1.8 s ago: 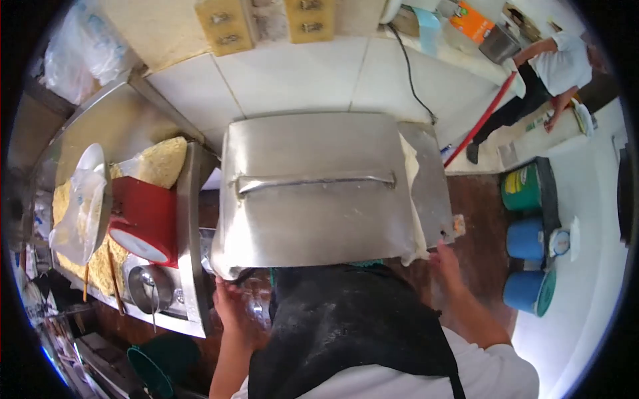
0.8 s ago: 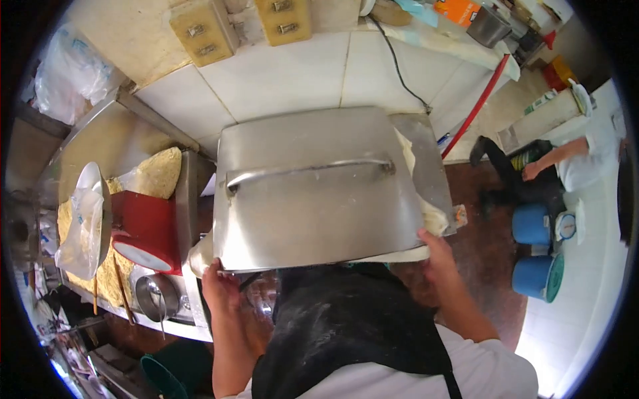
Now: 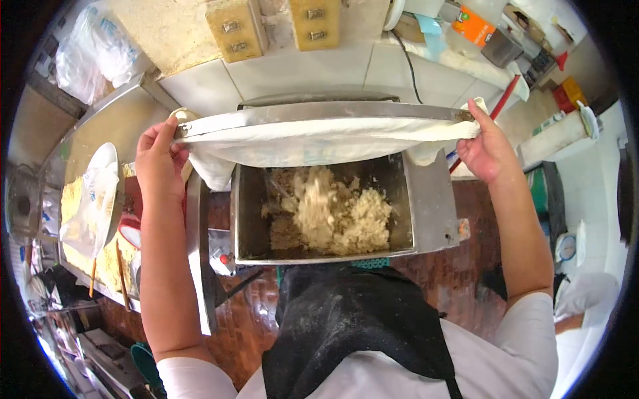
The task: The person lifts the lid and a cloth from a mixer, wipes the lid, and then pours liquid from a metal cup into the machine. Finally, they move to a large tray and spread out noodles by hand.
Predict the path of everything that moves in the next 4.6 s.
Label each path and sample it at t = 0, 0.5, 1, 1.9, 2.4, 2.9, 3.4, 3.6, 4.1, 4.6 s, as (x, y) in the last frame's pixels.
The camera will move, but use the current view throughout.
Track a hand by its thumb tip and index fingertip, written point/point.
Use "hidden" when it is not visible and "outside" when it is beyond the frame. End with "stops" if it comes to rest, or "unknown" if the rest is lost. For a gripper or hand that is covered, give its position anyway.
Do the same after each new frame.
steel mixer lid with handle: (321, 113) (323, 100) (329, 94) stops
white cloth: (318, 143) (320, 131) (325, 125) (333, 148) (327, 132) (323, 138) stops
left hand: (172, 119)/(167, 122) (218, 142)/(195, 94) (195, 117)/(189, 102) (194, 111)/(194, 102) (199, 111)/(195, 100) (197, 112)/(194, 98) stops
right hand: (470, 99)/(467, 107) (465, 88)/(462, 94) (474, 91)/(469, 96) (435, 133)/(439, 123) (435, 140)/(438, 142) (415, 147)/(413, 146) (421, 162)/(430, 156) (451, 176)/(457, 170) (491, 210)/(495, 207) (492, 210)/(497, 207)

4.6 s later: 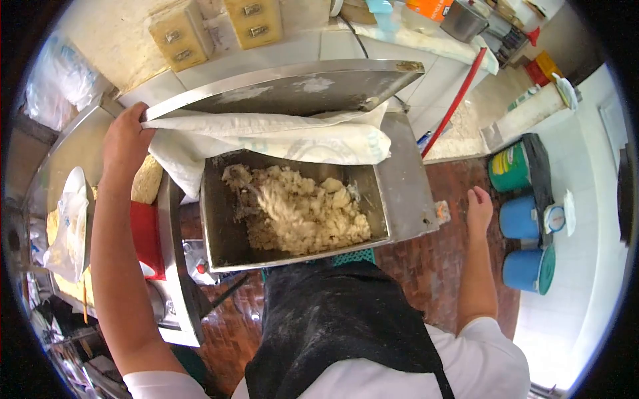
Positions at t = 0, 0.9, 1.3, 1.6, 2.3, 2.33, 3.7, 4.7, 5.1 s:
right hand: (470, 189)/(475, 186) (468, 197)/(472, 195) (451, 205)/(458, 204) (441, 204)/(448, 205) (440, 206)/(449, 207) (440, 206)/(448, 207) (440, 208)/(448, 208) (440, 212)/(441, 205) (433, 161)/(438, 151)

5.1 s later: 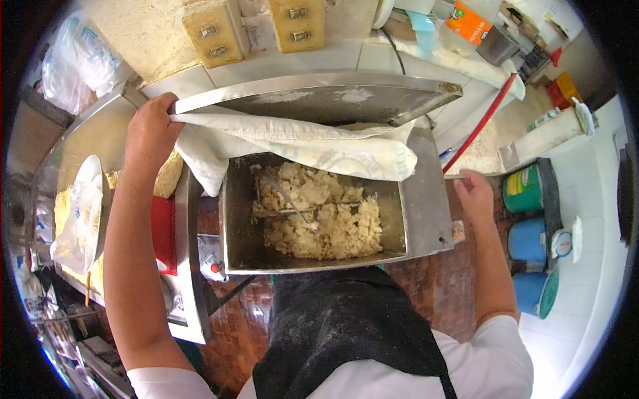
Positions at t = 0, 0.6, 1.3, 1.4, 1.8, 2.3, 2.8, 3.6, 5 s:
steel mixer lid with handle: (319, 102) (308, 104) (292, 132) (307, 137) (304, 179) (299, 215) (304, 209) (295, 193) (295, 193)
white cloth: (302, 143) (292, 145) (232, 177) (220, 195) (198, 277) outside outside outside outside
left hand: (176, 118)/(173, 104) (179, 121)/(172, 115) (177, 157)/(175, 132) (172, 179)/(163, 137) (142, 331)/(135, 316) unknown
right hand: (457, 183)/(462, 173) (339, 48)/(337, 34) (305, 115)/(314, 104) (300, 122)/(312, 111) (297, 141)/(315, 126) (305, 191)/(322, 176) (299, 192)/(310, 175) (309, 185)/(312, 168) (255, 398)/(255, 385)

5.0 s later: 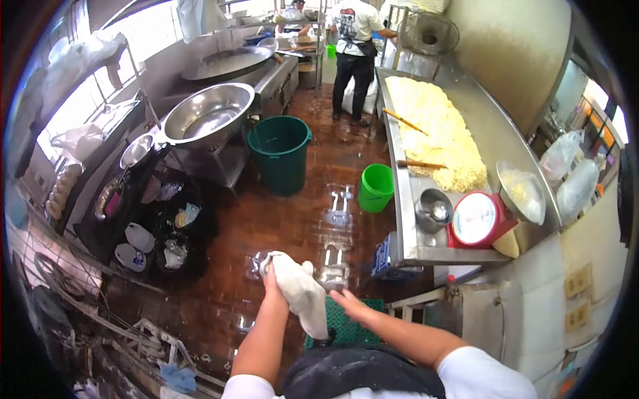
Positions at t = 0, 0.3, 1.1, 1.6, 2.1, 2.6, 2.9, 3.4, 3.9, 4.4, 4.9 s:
white cloth: (300, 289) (318, 292) (410, 368) outside outside outside stops
left hand: (279, 258)/(292, 259) (318, 276)/(331, 277) (390, 380)/(401, 373) outside outside outside unknown
right hand: (328, 289)/(330, 288) (319, 282)/(313, 287) (416, 367)/(416, 372) outside outside unknown

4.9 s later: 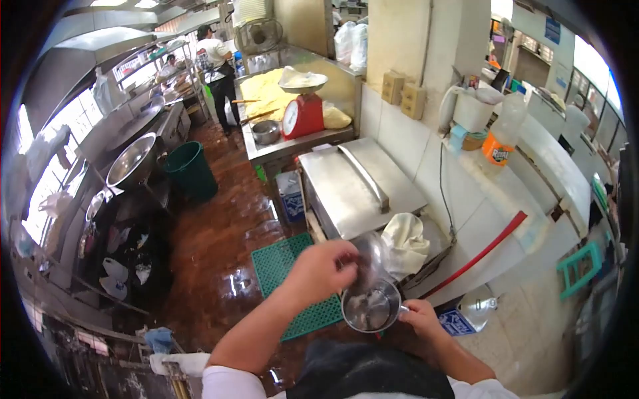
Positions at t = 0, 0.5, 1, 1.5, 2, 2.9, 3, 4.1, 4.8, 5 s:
metal cup with handle: (371, 304) (431, 312) (433, 303) (411, 288) (387, 291) (356, 301) (353, 302) (328, 311) (305, 328) (301, 337)
round metal cup lid with red knob: (367, 261) (351, 208) (352, 198) stops
left hand: (354, 263)/(355, 253) (351, 214)/(352, 209) (330, 210)/(328, 213) outside/(161, 379) outside/(154, 339) (150, 355)/(97, 231) (148, 352)/(97, 229) (130, 356)/(75, 236) (124, 366)/(66, 253) (124, 373)/(63, 260)
right hand: (401, 313)/(398, 315) (451, 328)/(445, 325) (455, 320)/(449, 316) (443, 294)/(447, 296) (427, 292)/(432, 291) (464, 329)/(458, 316) (464, 339)/(463, 322) outside/(499, 374) outside/(505, 397) unknown

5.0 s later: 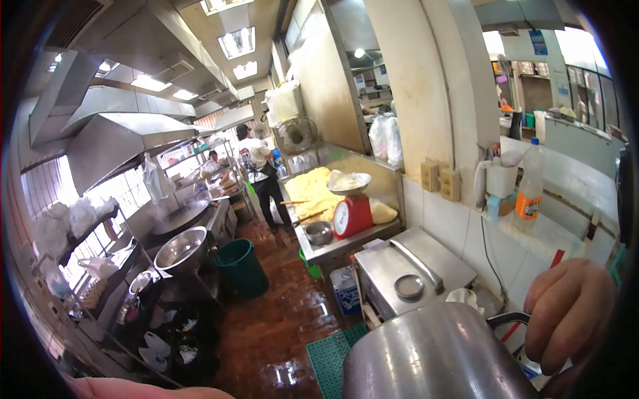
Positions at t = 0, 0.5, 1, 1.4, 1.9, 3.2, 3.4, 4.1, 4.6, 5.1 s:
metal cup with handle: (437, 359) (436, 359) (443, 357) (448, 364) (497, 337) (484, 320) (482, 319) (443, 312) (452, 307) (457, 303)
round metal cup lid with red knob: (409, 287) (409, 287) (409, 287) (409, 287) (409, 287) (408, 288) (405, 287) (443, 290) (457, 292) (465, 290)
left hand: outside/(273, 358) outside/(274, 367) outside/(273, 373) outside/(297, 392) outside/(408, 386) (399, 290)/(396, 295) (397, 288)/(392, 292) (431, 307)/(436, 296) (441, 314)/(451, 302) (469, 311)/(465, 276)

